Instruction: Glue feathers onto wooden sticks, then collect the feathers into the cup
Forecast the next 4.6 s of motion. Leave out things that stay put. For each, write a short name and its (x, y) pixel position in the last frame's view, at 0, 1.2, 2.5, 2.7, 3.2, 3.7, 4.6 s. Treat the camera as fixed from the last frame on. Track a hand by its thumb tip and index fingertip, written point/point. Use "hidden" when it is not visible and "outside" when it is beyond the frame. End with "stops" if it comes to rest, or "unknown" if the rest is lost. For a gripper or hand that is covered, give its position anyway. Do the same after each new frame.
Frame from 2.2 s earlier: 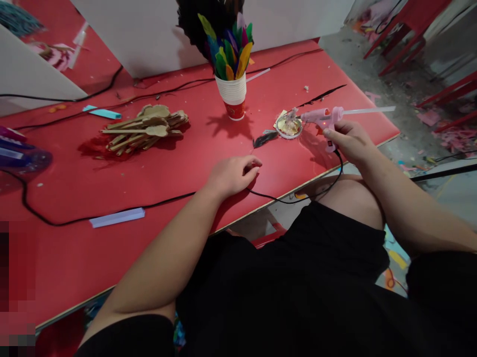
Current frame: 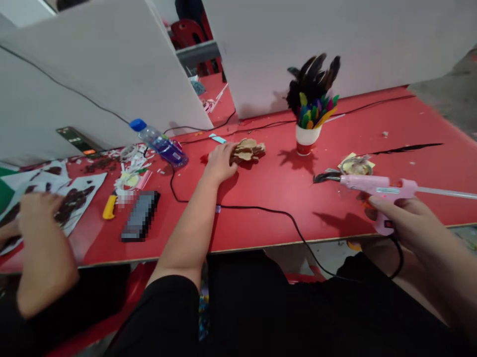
pink hot glue gun: (380, 190) (326, 170) (324, 183) (323, 183) (327, 189) (325, 192) (325, 192)
left hand: (235, 161)/(237, 144) (280, 174)/(282, 189) (281, 177)/(280, 192) (282, 178)/(279, 192) (284, 179)/(280, 196) stops
right hand: (363, 197)/(367, 209) (311, 177)/(321, 192) (310, 187)/(310, 189) (309, 187)/(310, 188) (311, 191)/(315, 195) (316, 193)/(319, 195) (317, 193)/(316, 192)

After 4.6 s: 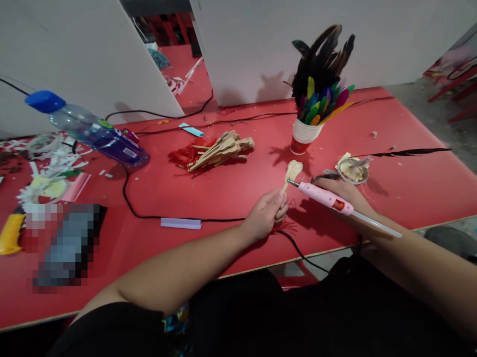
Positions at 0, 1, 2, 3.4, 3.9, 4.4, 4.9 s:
pink hot glue gun: (326, 198) (327, 197) (322, 193) (357, 226) (277, 177) (272, 185) (357, 220)
wooden paddle stick with red tassel: (290, 178) (291, 177) (292, 181) (188, 243) (174, 230) (181, 224) (253, 227)
left hand: (287, 190)/(280, 207) (286, 191)/(280, 209) (290, 200)/(280, 210) (176, 263)/(180, 276) (165, 249)/(173, 256) (174, 240)/(179, 251) (259, 267)/(264, 249)
right hand: (318, 199)/(316, 198) (319, 196)/(315, 195) (317, 196)/(313, 192) (335, 245)/(325, 237) (274, 184)/(271, 190) (270, 196)/(268, 198) (338, 247)/(323, 229)

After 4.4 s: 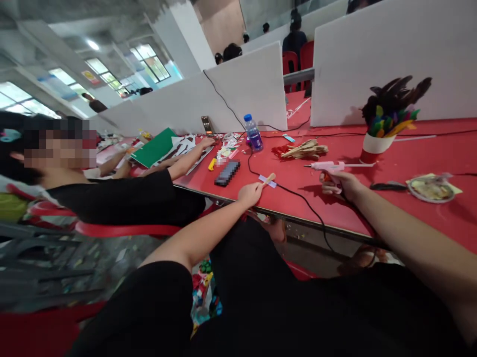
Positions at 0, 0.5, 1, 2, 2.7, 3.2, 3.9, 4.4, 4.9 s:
pink hot glue gun: (329, 169) (373, 180) (343, 201) (344, 213) (340, 213) (340, 214) (342, 213) (339, 213) (337, 212)
wooden paddle stick with red tassel: (268, 180) (309, 169) (304, 186) (308, 196) (306, 193) (309, 194) (311, 194) (308, 193) (307, 189)
left hand: (263, 187)/(262, 194) (306, 181)/(310, 191) (297, 201)/(304, 212) (301, 210)/(304, 221) (297, 202)/(307, 211) (299, 204)/(309, 211) (301, 208)/(304, 217) (297, 209)/(301, 217) (296, 204)/(302, 210)
right hand: (325, 174)/(323, 179) (353, 190)/(352, 190) (318, 210)/(329, 217) (329, 209)/(333, 213) (332, 215)/(330, 212) (332, 215)/(334, 219) (334, 213)/(333, 215) (332, 210)/(329, 208) (322, 216)/(326, 205)

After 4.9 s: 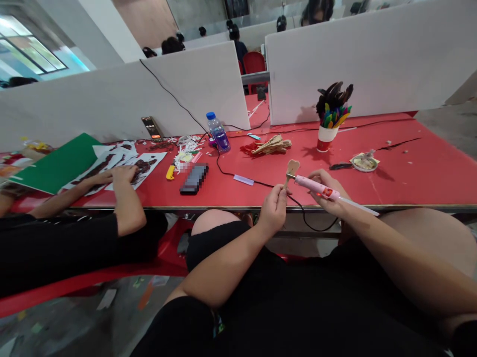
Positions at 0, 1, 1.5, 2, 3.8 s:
pink hot glue gun: (318, 188) (318, 185) (332, 179) (322, 184) hidden
right hand: (308, 195)/(308, 185) (304, 189)/(316, 187) (323, 185)/(326, 186) (310, 190)/(317, 192) unknown

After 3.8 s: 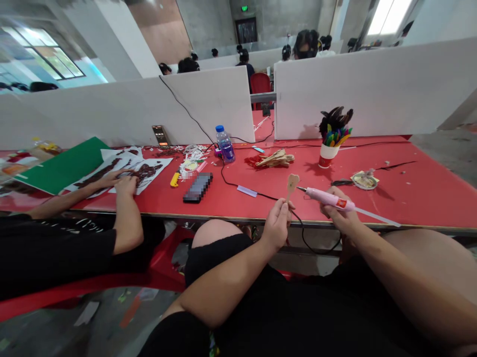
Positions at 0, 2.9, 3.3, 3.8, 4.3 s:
left hand: (288, 200)/(293, 209) (294, 202)/(297, 198) stops

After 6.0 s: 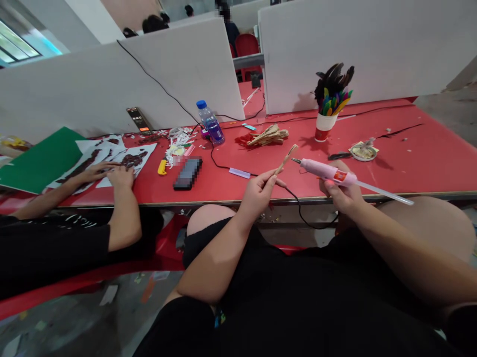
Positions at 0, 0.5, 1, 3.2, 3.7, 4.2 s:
pink hot glue gun: (330, 174) (325, 172) (332, 173) hidden (319, 170) (340, 155)

